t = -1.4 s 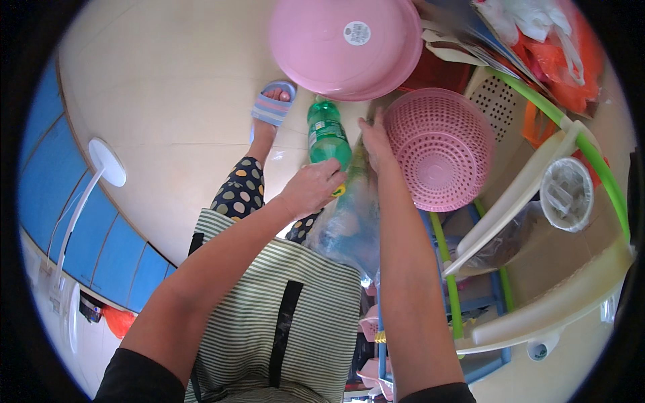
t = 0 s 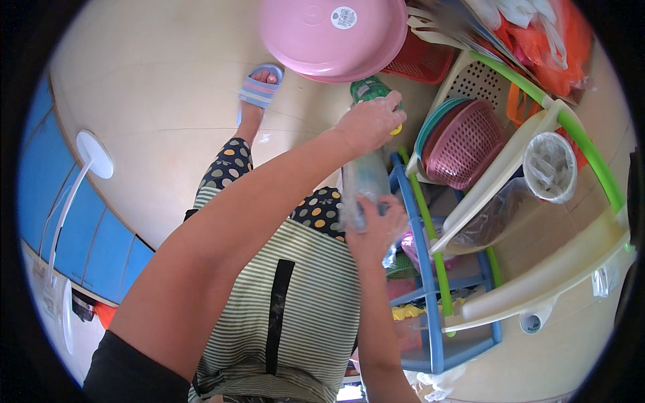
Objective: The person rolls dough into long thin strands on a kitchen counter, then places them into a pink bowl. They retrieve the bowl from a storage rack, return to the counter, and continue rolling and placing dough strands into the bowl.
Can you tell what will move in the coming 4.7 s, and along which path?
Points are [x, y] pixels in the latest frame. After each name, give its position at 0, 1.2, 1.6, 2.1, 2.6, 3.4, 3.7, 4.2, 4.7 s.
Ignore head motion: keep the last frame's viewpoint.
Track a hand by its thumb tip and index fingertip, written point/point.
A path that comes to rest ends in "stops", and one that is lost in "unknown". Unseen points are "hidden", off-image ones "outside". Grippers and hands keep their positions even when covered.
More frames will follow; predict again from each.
pink plastic basin: [334, 25] [336, 21] [262, 17] [128, 348] [183, 343] [188, 344] [196, 348] [179, 344] [161, 341]
green plastic bottle with yellow cap: [375, 97] [370, 113] [370, 113] hidden hidden hidden hidden hidden hidden
long clear plastic bag: [365, 186] [402, 188] [402, 188] [402, 188] hidden hidden hidden hidden hidden
left hand: [387, 136]/[398, 121] [320, 250]/[316, 225] [296, 204]/[302, 202] [152, 328]/[162, 324] [202, 339]/[207, 335] [204, 348]/[204, 348] [210, 350]/[211, 350] [193, 347]/[192, 346] [174, 346]/[174, 346]
right hand: [354, 223]/[362, 196] [404, 50]/[396, 50] [293, 56]/[293, 59] [192, 346]/[191, 346] [201, 363]/[194, 354] [136, 300]/[132, 297] [161, 333]/[160, 331] [137, 317]/[136, 315] [124, 294]/[121, 292]

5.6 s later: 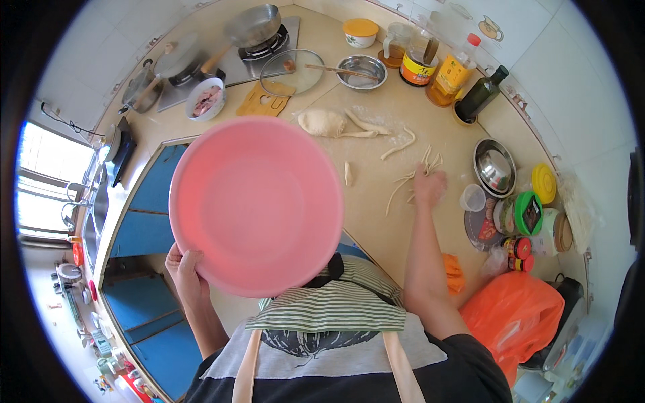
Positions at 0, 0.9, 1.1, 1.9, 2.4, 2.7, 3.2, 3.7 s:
pink plastic basin: [256, 207] [317, 164] [373, 172] [420, 237] [418, 242] [419, 241] [416, 238] [410, 234]
bunch of thin dough strands: [420, 173] [443, 187] [448, 174] [416, 238] stops
left hand: [197, 250]/[196, 247] [256, 185]/[257, 180] [319, 179]/[322, 177] [370, 221]/[378, 217] [369, 218]/[376, 215] [372, 221]/[379, 218] [361, 221]/[371, 214] [355, 212]/[360, 208]
right hand: [423, 172]/[433, 175] [450, 178]/[451, 171] [460, 173]/[458, 161] [453, 252]/[455, 240] [470, 283]/[476, 280] [469, 286]/[470, 292] [524, 318]/[529, 312] [502, 317]/[506, 312]

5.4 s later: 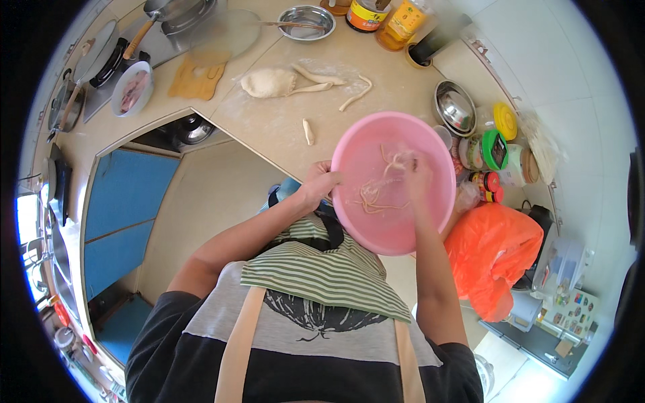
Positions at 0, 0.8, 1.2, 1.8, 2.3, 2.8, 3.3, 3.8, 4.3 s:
pink plastic basin: [393, 182] [394, 181] [394, 180] [370, 140] [416, 196] [415, 191] [415, 198] [426, 209] [313, 55]
bunch of thin dough strands: [378, 188] [365, 185] [384, 186] [379, 143] [412, 195] [419, 189] [411, 198] [418, 209] [305, 61]
small piece of dough: [307, 132] [307, 132] [307, 132] [307, 132] [307, 132] [306, 137] [331, 129] [311, 132] [186, 101]
left hand: [344, 179]/[350, 175] [345, 175]/[351, 171] [344, 174]/[353, 166] [279, 147]/[286, 133] [372, 181]/[376, 178] [304, 144]/[309, 135] [329, 135]/[328, 135] [317, 134]/[316, 148] [192, 95]/[201, 99]
right hand: [397, 167]/[399, 155] [360, 176]/[365, 168] [387, 201]/[390, 194] [457, 206]/[450, 205] [461, 207]/[459, 199] [378, 168]/[379, 163] [441, 240]/[445, 243] [423, 255]/[423, 253] [363, 137]/[393, 115]

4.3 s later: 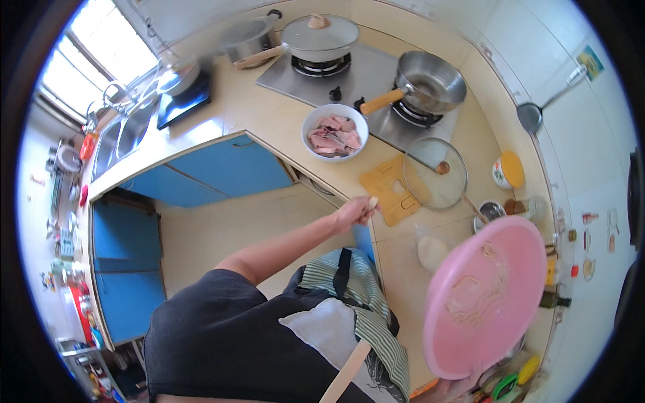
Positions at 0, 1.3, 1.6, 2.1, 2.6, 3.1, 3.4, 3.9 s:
pink plastic basin: [485, 297] [349, 159] [354, 156] stops
bunch of thin dough strands: [477, 291] [357, 162] [364, 160] stops
small piece of dough: [372, 204] [262, 140] [358, 201] [395, 259] [418, 298] [433, 325] [431, 325] hidden
left hand: [379, 202]/[381, 212] [264, 137]/[266, 141] [361, 207]/[363, 217] [472, 320]/[473, 306] [456, 320]/[456, 317] [438, 313]/[442, 314] [426, 321]/[440, 310] [418, 325]/[435, 309]
right hand: [458, 364]/[480, 358] [393, 190]/[393, 189] [417, 217]/[406, 216] [481, 334]/[469, 316] [465, 326]/[457, 311] [430, 326]/[435, 316] [429, 329]/[440, 317] [427, 321]/[445, 310]

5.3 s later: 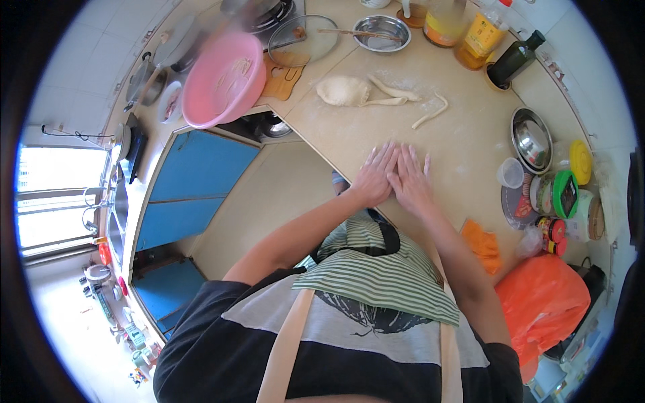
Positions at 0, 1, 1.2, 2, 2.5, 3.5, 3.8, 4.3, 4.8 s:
small piece of dough: hidden [397, 160] [397, 160] [396, 160] [398, 166] [403, 167] [405, 167] [409, 163] [408, 170]
left hand: [393, 180]/[394, 152] [386, 169]/[383, 139] [393, 171]/[394, 143] [386, 177]/[385, 146] [378, 173]/[375, 142] [399, 185]/[401, 156] [400, 182]/[401, 153] [393, 175]/[392, 144] [385, 172]/[381, 141]
right hand: [392, 177]/[402, 153] [405, 182]/[416, 159] [392, 172]/[403, 149] [403, 183]/[413, 158] [416, 184]/[426, 160] [401, 187]/[409, 163] [407, 183]/[416, 159] [422, 181]/[431, 156] [433, 187]/[444, 162]

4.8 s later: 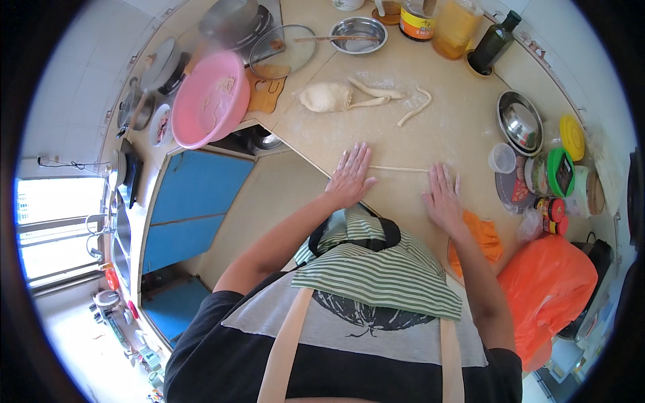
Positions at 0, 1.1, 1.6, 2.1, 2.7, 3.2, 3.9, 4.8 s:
small piece of dough: [399, 168] [401, 168] [395, 170] [393, 161] [395, 171] [402, 160] hidden [399, 147]
left hand: [376, 173]/[369, 143] [361, 175]/[353, 146] [397, 191]/[392, 162] [384, 172]/[377, 141] [376, 176]/[368, 145] unknown
right hand: [426, 182]/[434, 156] [442, 184]/[452, 161] [394, 184]/[399, 158] [406, 174]/[414, 149] [420, 184]/[424, 160] [434, 174]/[441, 151] unknown

